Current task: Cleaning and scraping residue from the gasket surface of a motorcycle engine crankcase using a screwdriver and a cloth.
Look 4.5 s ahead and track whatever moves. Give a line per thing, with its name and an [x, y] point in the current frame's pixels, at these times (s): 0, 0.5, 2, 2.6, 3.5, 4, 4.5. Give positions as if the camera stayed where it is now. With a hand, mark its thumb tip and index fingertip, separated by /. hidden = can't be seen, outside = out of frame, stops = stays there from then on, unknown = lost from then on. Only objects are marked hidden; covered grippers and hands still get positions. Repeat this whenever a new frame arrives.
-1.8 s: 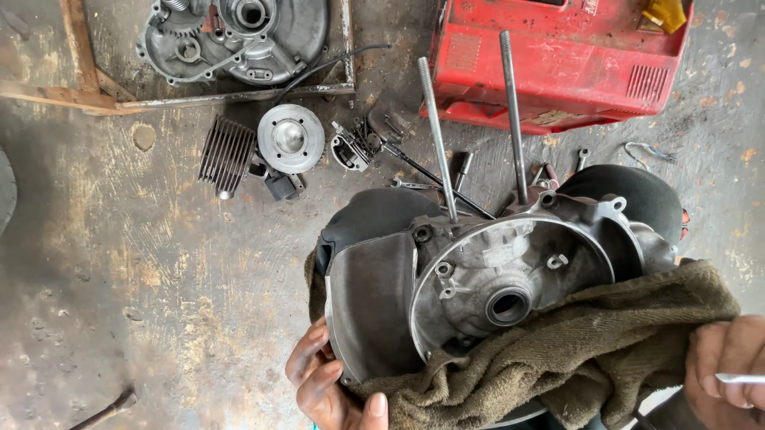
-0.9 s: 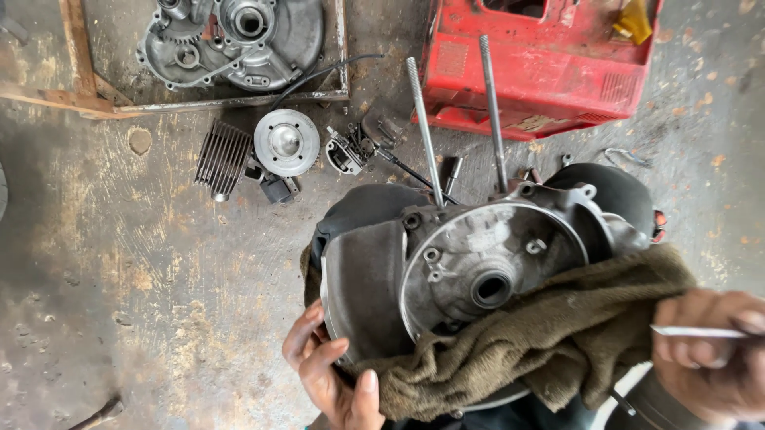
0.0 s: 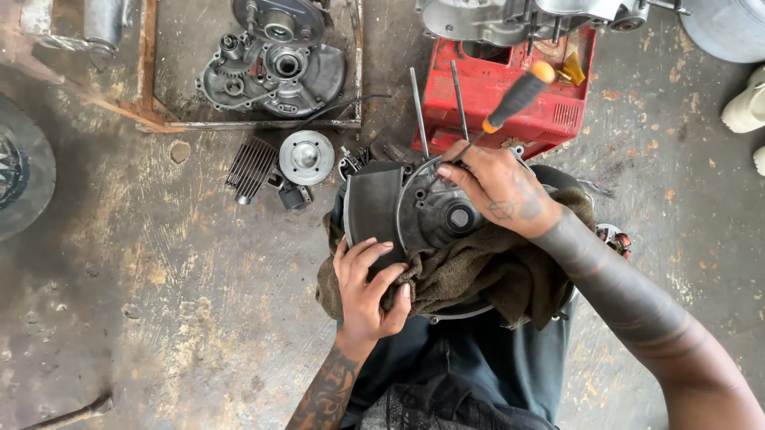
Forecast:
grey metal crankcase half with two long studs: [433, 213] [435, 213] [423, 221] [423, 221] [431, 237] [430, 236] [428, 245]
olive-brown cloth: [472, 272] [473, 273] [456, 282] [455, 295] [481, 299] [480, 298] [476, 304]
black and orange screwdriver: [493, 124] [459, 126] [576, 331] [632, 228] [501, 129] [502, 144] [520, 214]
left hand: [409, 284]/[410, 266] [408, 282]/[410, 265] [435, 328]/[440, 304] [405, 316]/[398, 308] [373, 289]/[345, 223] stops
right hand: [446, 171]/[446, 165] [430, 167]/[430, 165] [474, 331]/[467, 322] [612, 235]/[604, 231] [431, 197]/[433, 192] [433, 207]/[436, 204] [438, 229]/[428, 214]

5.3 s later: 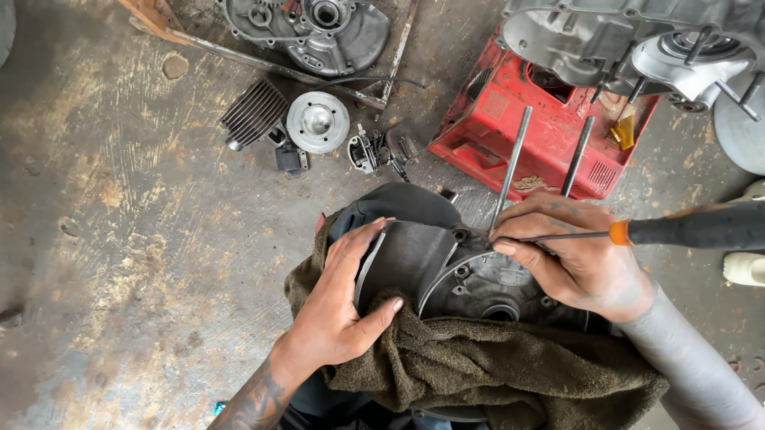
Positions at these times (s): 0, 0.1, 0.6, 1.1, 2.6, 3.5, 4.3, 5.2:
grey metal crankcase half with two long studs: [476, 287] [475, 285] [467, 275] [466, 274] [488, 294] [475, 293] [475, 306] [541, 400]
olive-brown cloth: [490, 364] [487, 363] [478, 353] [473, 350] [493, 371] [478, 374] [477, 387] outside
black and orange screwdriver: [619, 233] [617, 226] [653, 208] [660, 260] [564, 203] [608, 227] outside outside
left hand: [393, 307]/[382, 227] [392, 306]/[383, 225] [394, 305]/[383, 223] [395, 303]/[385, 219] [387, 299]/[373, 217] [387, 305]/[373, 222] [392, 304]/[373, 244] outside/[417, 398]
right hand: [500, 249]/[500, 238] [498, 248]/[500, 237] [510, 237]/[514, 231] [509, 258]/[512, 249] [490, 242]/[495, 234] [501, 232]/[498, 229] outside/[748, 221] [691, 370]/[676, 359]

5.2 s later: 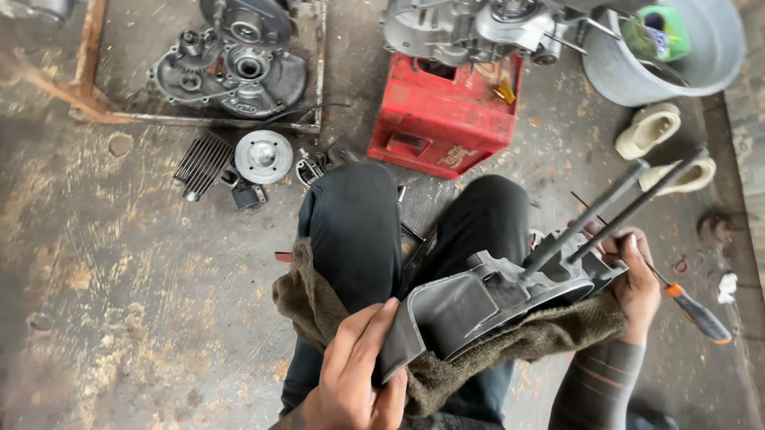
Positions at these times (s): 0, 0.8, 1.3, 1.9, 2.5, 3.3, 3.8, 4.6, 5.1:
grey metal crankcase half with two long studs: [508, 296] [519, 279] [478, 230] [446, 218] [444, 200] [457, 221] [471, 217] [466, 203] [469, 204]
olive-brown cloth: [460, 364] outside [478, 425] [402, 269] [394, 233] [390, 259] [405, 249] [381, 186] [381, 186]
black and orange screwdriver: [663, 283] [722, 361] [620, 405] [511, 404] [498, 358] [504, 384] [509, 350] [509, 315] [506, 308]
left hand: [401, 367]/[392, 309] [360, 262]/[359, 205] [348, 123]/[359, 79] [384, 91]/[406, 66] [414, 92]/[423, 83] [423, 119]/[421, 115] [452, 123]/[444, 118] [429, 110]/[427, 104] [438, 110]/[440, 90]
right hand: [633, 240]/[618, 236] [731, 295]/[716, 280] [648, 353]/[623, 327] [504, 357]/[502, 340] [482, 312]/[487, 298] [475, 328]/[495, 315] [494, 292]/[513, 293] [486, 262]/[503, 255] [484, 263]/[499, 248]

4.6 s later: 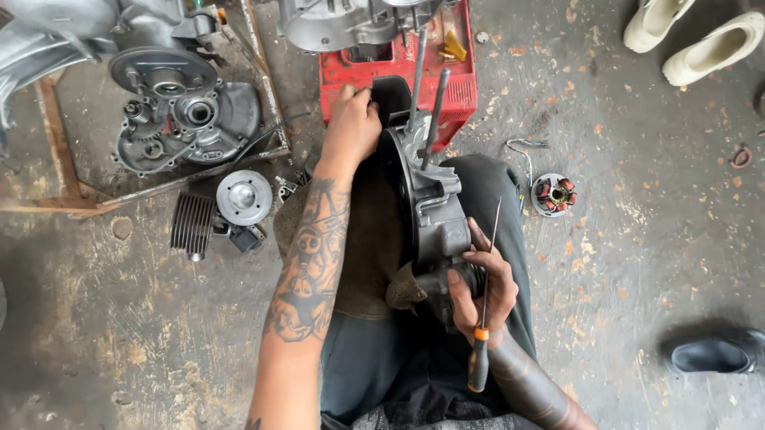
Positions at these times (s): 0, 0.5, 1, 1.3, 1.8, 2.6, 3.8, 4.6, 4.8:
black and orange screwdriver: [483, 320] [481, 312] [490, 316] [487, 316] [577, 289] [594, 191] [589, 207] [581, 216] [581, 219]
left hand: [375, 109]/[373, 101] [382, 106]/[379, 83] [433, 198]/[421, 146] [432, 203]/[418, 150] [446, 211]/[422, 151] stops
right hand: [449, 269]/[467, 256] [449, 269]/[462, 249] [452, 267]/[462, 242] [448, 271]/[459, 243] [565, 236]/[524, 207] [530, 179]/[505, 186] [486, 187]/[491, 200] [472, 198]/[479, 203] [472, 197]/[478, 199]

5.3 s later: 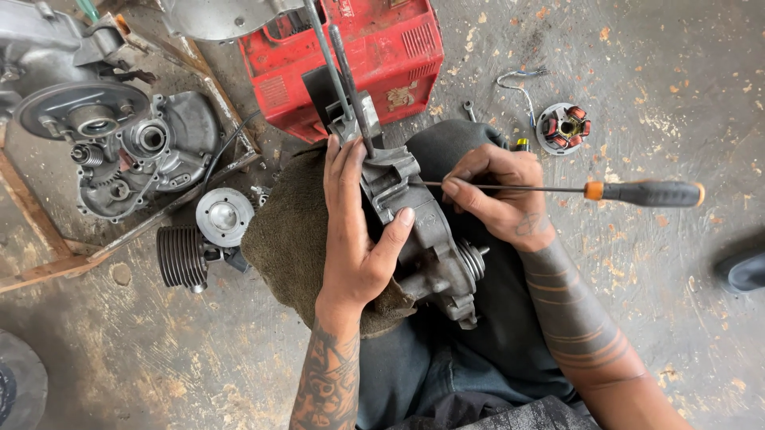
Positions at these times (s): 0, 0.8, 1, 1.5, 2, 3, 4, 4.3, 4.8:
black and orange screwdriver: [576, 190] [578, 201] [582, 203] [572, 209] [573, 202] [588, 207] [560, 284] [554, 285] [550, 292]
left hand: [412, 211]/[365, 146] [413, 214]/[365, 147] [413, 215]/[364, 147] [413, 215]/[365, 148] [412, 214]/[366, 147] [413, 215]/[366, 148] [429, 198]/[380, 149] stops
right hand: [445, 183]/[454, 184] [451, 182]/[459, 183] [451, 183]/[459, 181] [447, 189]/[454, 184] [445, 187]/[454, 182] [456, 190]/[457, 178] [448, 211]/[456, 205] [444, 212]/[453, 205] [441, 211]/[447, 202]

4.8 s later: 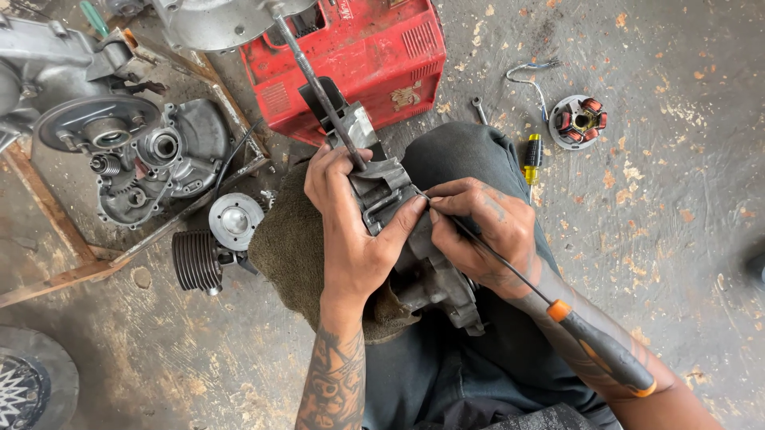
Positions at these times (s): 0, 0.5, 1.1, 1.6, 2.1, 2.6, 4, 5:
grey metal crankcase half with two long studs: [390, 197] [389, 195] [391, 197] [394, 195] [404, 213] [403, 209] [416, 212] [397, 220]
black and orange screwdriver: [546, 300] [544, 295] [557, 290] [566, 271] [579, 246] [559, 242] [562, 259] [584, 192]
left hand: [420, 203]/[370, 157] [420, 204]/[368, 158] [419, 207]/[364, 152] [414, 217]/[410, 204] [309, 219]/[323, 222] [370, 211]/[339, 181] [330, 238]/[306, 196] [418, 265]/[356, 206]
right hand: [436, 216]/[439, 207] [436, 214]/[441, 207] [443, 215]/[449, 209] [443, 232]/[444, 224] [461, 208]/[465, 202] [449, 207]/[456, 194] [466, 190]/[472, 181] [458, 223]/[460, 219]

